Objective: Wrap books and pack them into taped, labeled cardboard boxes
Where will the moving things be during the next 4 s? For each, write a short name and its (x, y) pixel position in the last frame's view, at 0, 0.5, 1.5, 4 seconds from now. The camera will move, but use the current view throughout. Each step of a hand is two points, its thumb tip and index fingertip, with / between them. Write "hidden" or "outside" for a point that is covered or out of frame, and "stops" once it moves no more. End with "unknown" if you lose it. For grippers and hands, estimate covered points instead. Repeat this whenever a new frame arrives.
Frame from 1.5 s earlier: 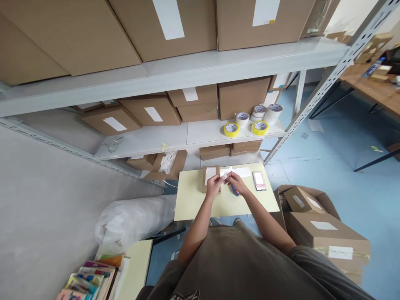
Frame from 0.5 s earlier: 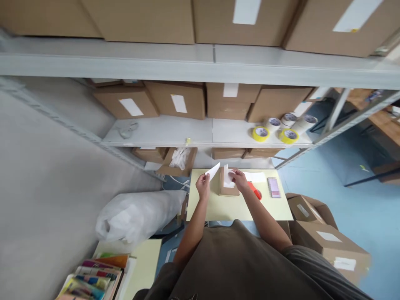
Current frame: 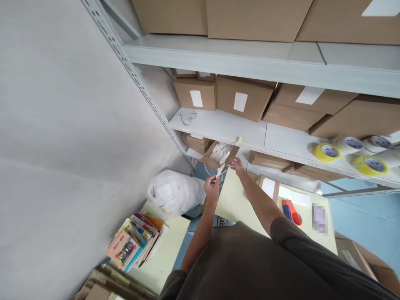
small cardboard box: (267, 189) (267, 189) (266, 188) outside
white shipping label: (219, 172) (253, 175) (267, 190) outside
left hand: (218, 176)/(218, 177) (257, 190)/(254, 183) (266, 197)/(261, 197) (389, 269)/(378, 242)
right hand: (228, 156)/(232, 158) (257, 182)/(257, 185) (271, 200)/(274, 198) (398, 284)/(398, 277)

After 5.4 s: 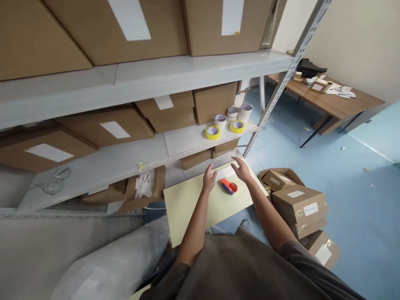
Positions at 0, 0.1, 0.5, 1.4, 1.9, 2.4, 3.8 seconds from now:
orange and blue tape dispenser: (228, 187) (228, 187) (228, 188) (225, 179) (218, 170) (204, 172) (189, 143)
left hand: (217, 170)/(214, 164) (210, 173)/(207, 166) (212, 187)/(211, 180) (217, 195)/(216, 190) (204, 172)/(206, 170) (181, 172)/(189, 174) (174, 175)/(158, 168)
right hand: (232, 164)/(231, 158) (227, 166)/(225, 160) (229, 178)/(227, 174) (227, 184)/(227, 180) (222, 178)/(221, 175) (208, 180)/(206, 174) (193, 147)/(191, 143)

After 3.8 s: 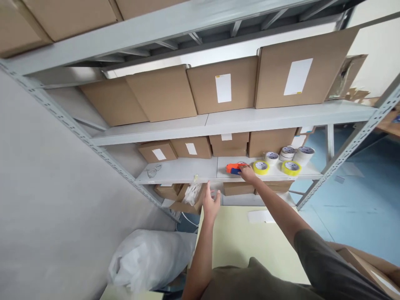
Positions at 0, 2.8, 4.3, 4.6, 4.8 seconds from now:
small peach-covered book: hidden outside (242, 213) (232, 200) (230, 206)
left hand: (218, 190)/(209, 180) outside (237, 218)/(235, 211) unknown
right hand: (240, 172)/(238, 169) outside (249, 221)/(245, 213) (237, 217)/(236, 206) (237, 212)/(237, 204)

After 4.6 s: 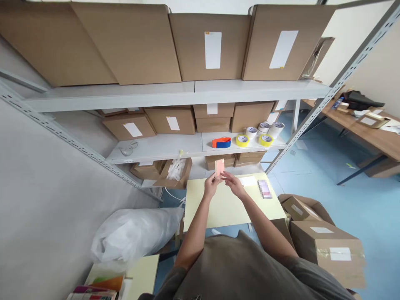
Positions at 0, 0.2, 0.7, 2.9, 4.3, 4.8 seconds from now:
orange and blue tape dispenser: (221, 142) (221, 142) (221, 142) (221, 142) (221, 142) (228, 151)
small peach-covered book: (219, 168) (218, 173) (220, 168) (193, 189) stops
right hand: (225, 181)/(223, 173) (224, 177)/(224, 171) (222, 179)/(220, 175) (198, 189)/(199, 188) (223, 146)/(221, 144) (231, 157)/(229, 155)

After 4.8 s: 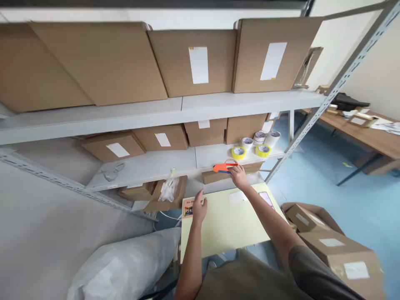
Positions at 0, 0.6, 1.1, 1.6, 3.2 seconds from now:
orange and blue tape dispenser: (225, 167) (250, 216) (260, 221) stops
left hand: (205, 197)/(204, 188) (219, 218)/(219, 209) (231, 222)/(229, 212) (195, 259)/(189, 250) (121, 288)/(115, 292)
right hand: (229, 172)/(226, 170) (255, 221)/(251, 220) (260, 213)/(257, 206) (227, 213)/(222, 204) (127, 287)/(123, 281)

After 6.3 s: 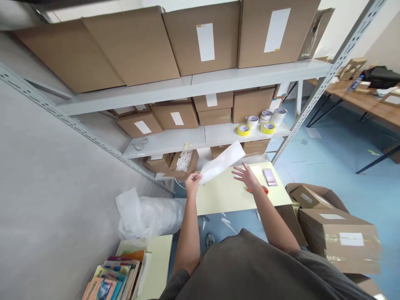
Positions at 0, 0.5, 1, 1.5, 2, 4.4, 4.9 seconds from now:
small peach-covered book: (201, 179) (201, 179) (201, 179) (201, 179) (201, 179) (213, 195) (212, 196)
white foam wrapping sheet: (221, 163) (220, 168) (213, 176) (220, 189) (222, 194) (228, 194) (228, 194)
left hand: (202, 175)/(200, 176) (203, 179)/(202, 178) (196, 175)/(199, 175) (203, 186)/(202, 187) (204, 192)/(203, 191) (209, 203)/(209, 201) (210, 202)/(210, 202)
right hand: (244, 163)/(240, 162) (230, 165)/(232, 166) (227, 178)/(229, 178) (237, 186)/(239, 186) (241, 196)/(244, 198) (217, 197)/(219, 196) (219, 208)/(215, 199)

